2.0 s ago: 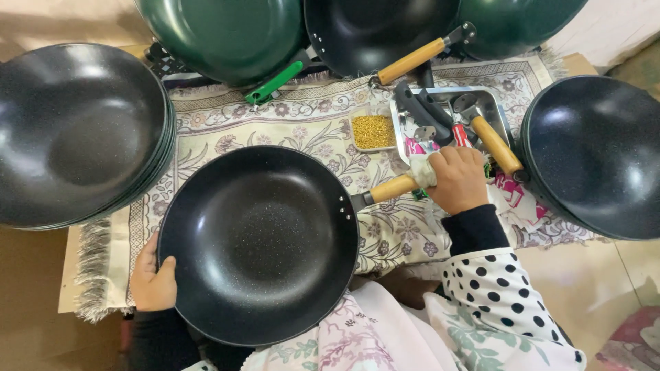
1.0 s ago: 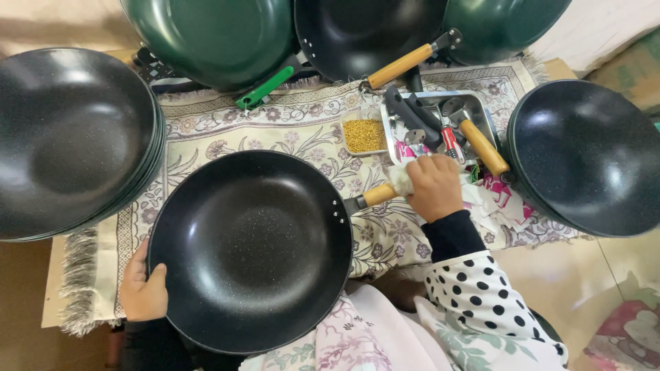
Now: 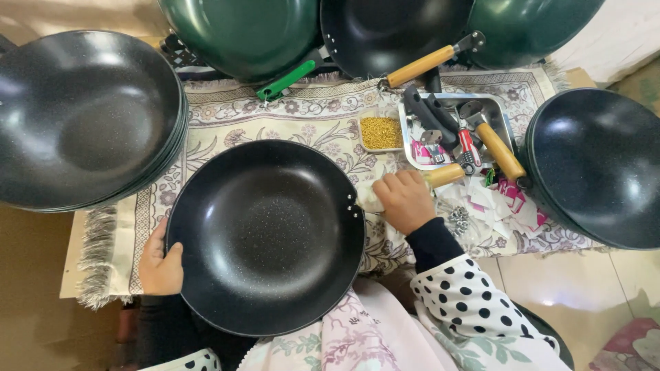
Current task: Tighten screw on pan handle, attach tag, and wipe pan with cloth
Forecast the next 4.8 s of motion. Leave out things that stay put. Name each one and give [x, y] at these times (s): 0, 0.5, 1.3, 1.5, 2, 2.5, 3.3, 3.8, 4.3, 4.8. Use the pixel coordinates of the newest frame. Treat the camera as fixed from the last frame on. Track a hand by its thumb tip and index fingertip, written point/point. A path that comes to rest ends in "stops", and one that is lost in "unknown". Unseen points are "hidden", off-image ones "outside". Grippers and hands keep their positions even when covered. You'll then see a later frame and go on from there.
green and black wok with wooden handle and tag: [266, 238] [272, 237] [270, 237] [273, 238] [287, 260] [266, 263] [285, 225] [325, 185] [313, 169] [308, 208]
off-white wiping cloth: [371, 196] [405, 179] [382, 242] [376, 244] [368, 201] [357, 202] [376, 174] [411, 138] [402, 190] [394, 257]
left hand: [174, 250]/[161, 221] [179, 252]/[167, 225] [182, 271]/[163, 243] [189, 289]/[167, 257] [195, 280]/[187, 260] [197, 321]/[184, 296] [218, 289]/[201, 265] [234, 159]/[211, 144] [190, 139]/[193, 128] [207, 179]/[194, 167]
right hand: [384, 194]/[381, 189] [413, 181]/[411, 169] [373, 254]/[383, 224] [354, 262]/[362, 245] [372, 226]/[368, 208] [342, 228]/[350, 194] [366, 200]/[375, 171] [410, 154]/[418, 134] [408, 205]/[415, 164] [392, 267]/[393, 263]

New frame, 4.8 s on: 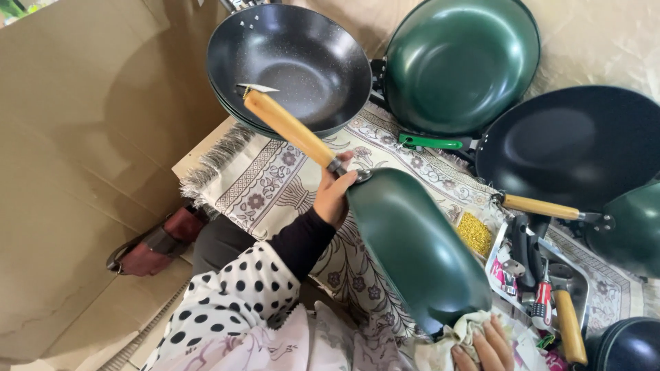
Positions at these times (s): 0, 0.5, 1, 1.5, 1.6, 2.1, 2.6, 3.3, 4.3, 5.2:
green and black wok with wooden handle and tag: [416, 250] [382, 266] [376, 270] [377, 262] [376, 261] [381, 266] [383, 261] [380, 249] [379, 258] [380, 257]
off-white wiping cloth: [461, 341] [373, 299] [438, 237] [379, 317] [357, 297] [406, 188] [462, 263] [358, 317] [455, 271] [449, 253]
left hand: [353, 173]/[346, 157] [334, 199]/[328, 187] [339, 206]/[327, 191] [336, 203]/[333, 191] [337, 204]/[334, 192] [341, 214]/[338, 196] [334, 207]/[334, 194] [340, 197]/[337, 184] [332, 206]/[331, 193] [335, 211]/[336, 195]
right hand: [452, 348]/[459, 346] [374, 320]/[369, 284] [444, 235]/[440, 215] [368, 353]/[378, 316] [351, 333]/[352, 295] [417, 191]/[408, 176] [455, 258]/[451, 247] [345, 358]/[351, 318] [429, 276]/[437, 251] [448, 259]/[456, 234]

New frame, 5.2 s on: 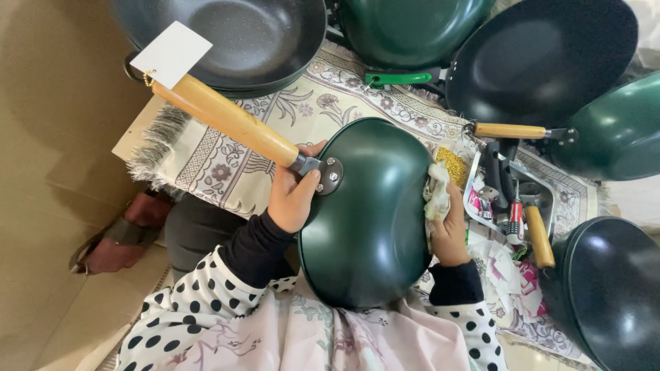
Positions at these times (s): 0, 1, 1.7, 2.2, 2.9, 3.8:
green and black wok with wooden handle and tag: [368, 212] [368, 214] [371, 205] [374, 198] [375, 211] [374, 227]
off-white wiping cloth: [436, 196] [411, 131] [427, 264] [348, 246] [448, 177] [331, 173]
left hand: [313, 172]/[311, 156] [318, 171]/[311, 158] [315, 155]/[309, 140] [322, 155]/[319, 140] [319, 163]/[315, 148] [335, 174]/[336, 152]
right hand: [435, 202]/[441, 175] [425, 135]/[421, 123] [409, 287]/[423, 259] [338, 281]/[341, 243] [445, 158]/[447, 139] [335, 187]/[328, 145]

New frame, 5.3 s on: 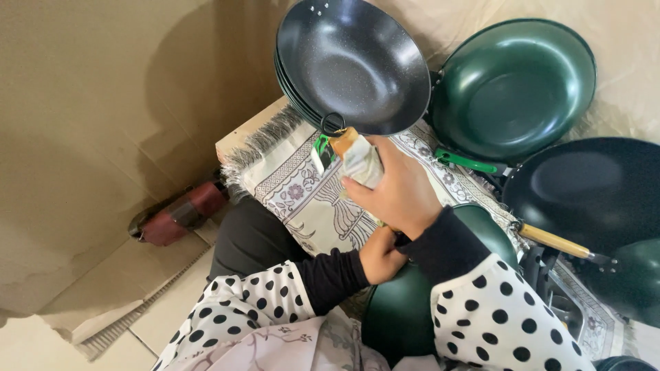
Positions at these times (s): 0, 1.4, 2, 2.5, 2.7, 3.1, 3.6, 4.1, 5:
green and black wok with wooden handle and tag: [428, 283] [431, 277] [440, 281] [440, 296] [440, 287] [430, 279] [461, 285] [433, 281] [401, 261]
off-white wiping cloth: [361, 162] [351, 157] [379, 199] [440, 231] [487, 221] [493, 313] [464, 314] [499, 296] [503, 351]
left hand: [424, 241]/[426, 225] [416, 239]/[419, 205] [409, 235]/[415, 218] [399, 242]/[403, 222] [399, 240]/[401, 221] [390, 230]/[389, 212] [390, 230]/[393, 215] [387, 226]/[386, 212] [348, 198]/[345, 184]
right hand: [343, 180]/[361, 141] [339, 179]/[355, 136] [369, 220]/[377, 178] [425, 236]/[433, 205] [478, 218]/[480, 208] [486, 317]/[500, 303] [412, 338]/[427, 302] [481, 298]/[499, 276] [433, 339]/[463, 314]

